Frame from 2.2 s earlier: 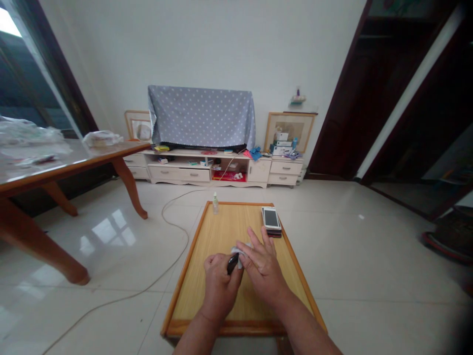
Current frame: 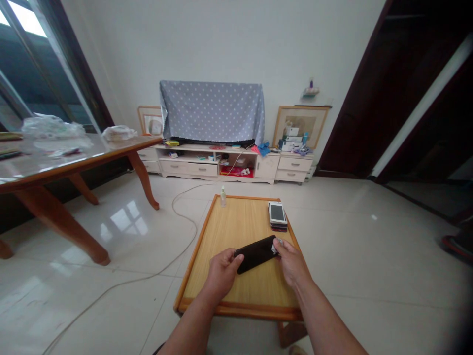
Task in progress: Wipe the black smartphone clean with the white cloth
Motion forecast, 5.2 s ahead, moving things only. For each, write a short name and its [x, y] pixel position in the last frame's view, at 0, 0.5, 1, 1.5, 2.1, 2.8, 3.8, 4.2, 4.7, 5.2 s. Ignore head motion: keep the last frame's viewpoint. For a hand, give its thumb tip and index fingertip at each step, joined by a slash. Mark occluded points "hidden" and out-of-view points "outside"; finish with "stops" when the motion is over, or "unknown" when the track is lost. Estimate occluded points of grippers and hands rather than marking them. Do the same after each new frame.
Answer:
black smartphone: [256, 253] [253, 264] [246, 291] [243, 294] [250, 282] [244, 280] [249, 274] [249, 275] [249, 274] [253, 270]
small white cloth: [276, 247] [275, 257] [269, 279] [268, 288] [275, 273] [261, 269] [243, 276] [255, 266] [263, 260] [230, 284]
left hand: [242, 256]/[242, 263] [238, 273]/[239, 269] [228, 300]/[232, 298] [223, 301]/[227, 296] [233, 296]/[234, 293] [234, 294]/[235, 293] [234, 291]/[236, 289] [236, 290]/[236, 289] [237, 289]/[237, 290] [234, 291]/[237, 286]
right hand: [276, 239]/[271, 239] [278, 252]/[271, 244] [272, 278]/[266, 265] [270, 284]/[263, 271] [278, 269]/[274, 260] [266, 271]/[260, 267] [252, 272]/[247, 274] [263, 264]/[258, 267] [270, 256]/[266, 260] [237, 278]/[234, 279]

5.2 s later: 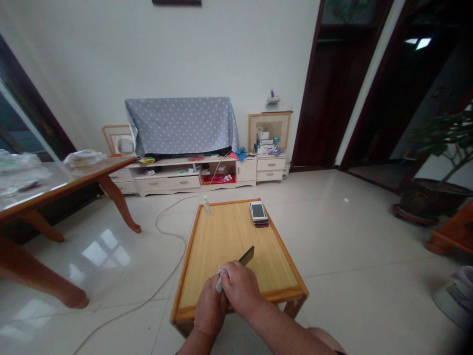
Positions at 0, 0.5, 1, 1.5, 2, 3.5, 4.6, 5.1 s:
small white cloth: [220, 280] [240, 258] [243, 252] [233, 262] [229, 271] [235, 266] [252, 246] [257, 250]
right hand: [225, 273]/[223, 275] [246, 251]/[244, 254] [249, 246]/[248, 251] [238, 255]/[238, 260] [234, 262]/[234, 267] [240, 259]/[239, 264] [255, 241]/[256, 251] [257, 249]/[257, 255]

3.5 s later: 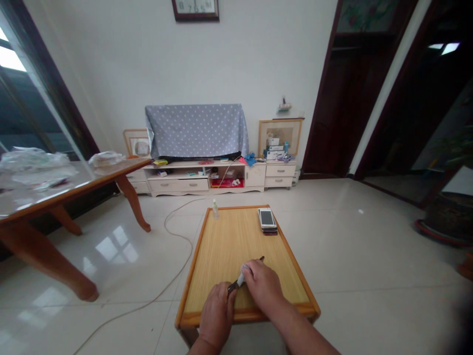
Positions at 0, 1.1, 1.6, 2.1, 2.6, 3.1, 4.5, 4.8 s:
black smartphone: [245, 275] [245, 275] [245, 273] [242, 275] [239, 278] [240, 294] [245, 290] [243, 285]
small white cloth: [242, 274] [261, 254] [265, 259] [261, 256] [259, 275] [262, 330] [265, 335] [264, 316]
left hand: [233, 292]/[235, 293] [234, 291]/[235, 291] [234, 290]/[235, 291] [233, 286]/[233, 288] [214, 271]/[222, 267] [219, 298]/[240, 284] [255, 323]/[237, 291] [254, 328]/[233, 288]
right hand: [248, 267]/[247, 273] [264, 250]/[265, 260] [265, 258]/[265, 264] [262, 254]/[261, 259] [261, 272]/[261, 278] [264, 326]/[262, 325] [258, 330]/[259, 333] [265, 312]/[265, 314]

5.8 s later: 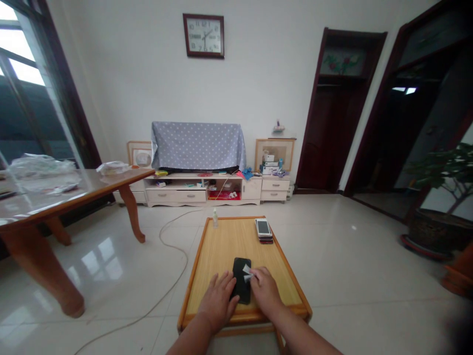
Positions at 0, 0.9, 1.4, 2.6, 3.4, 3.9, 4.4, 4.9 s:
small white cloth: [248, 272] [239, 290] [240, 285] [240, 282] [239, 262] [236, 262] [237, 257] [242, 258]
right hand: [255, 278]/[249, 275] [238, 301]/[234, 292] [237, 299]/[233, 290] [240, 297]/[233, 284] [237, 268]/[235, 264] [237, 267]/[234, 263] [236, 262]/[234, 258] [242, 262]/[241, 257]

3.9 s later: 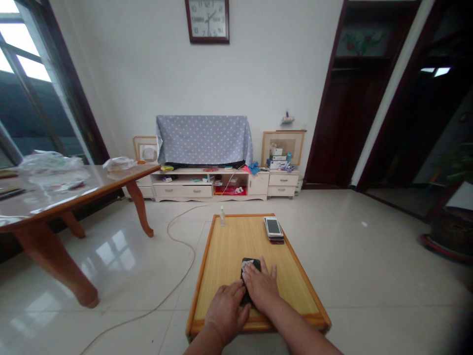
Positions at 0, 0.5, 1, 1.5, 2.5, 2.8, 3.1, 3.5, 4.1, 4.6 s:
small white cloth: [247, 266] [247, 261] [253, 261] [252, 260] [253, 261] [245, 267] [251, 260] [249, 273] [252, 292] [253, 279]
right hand: [248, 273]/[244, 267] [246, 267]/[243, 260] [253, 267]/[251, 259] [251, 268]/[250, 261] [252, 269]/[251, 260] [246, 278]/[242, 269] [249, 268]/[248, 260] [249, 284]/[245, 275] [251, 312]/[248, 294] unknown

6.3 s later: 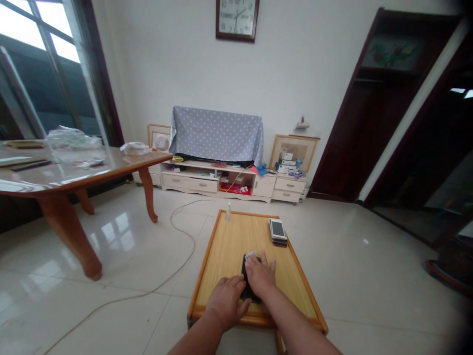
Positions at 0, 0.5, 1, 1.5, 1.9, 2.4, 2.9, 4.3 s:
small white cloth: [251, 257] [254, 281] [247, 258] [250, 284] [254, 287] [252, 287] [254, 277] [254, 281]
left hand: [249, 304]/[248, 287] [248, 302]/[248, 287] [248, 302]/[248, 286] [249, 302]/[245, 272] [250, 302]/[247, 281] stops
right hand: [249, 263]/[247, 258] [255, 298]/[250, 285] [249, 266]/[245, 260] [253, 299]/[247, 290] [258, 300]/[252, 295] [256, 295]/[250, 296] [258, 286]/[258, 289] [248, 301]/[245, 285]

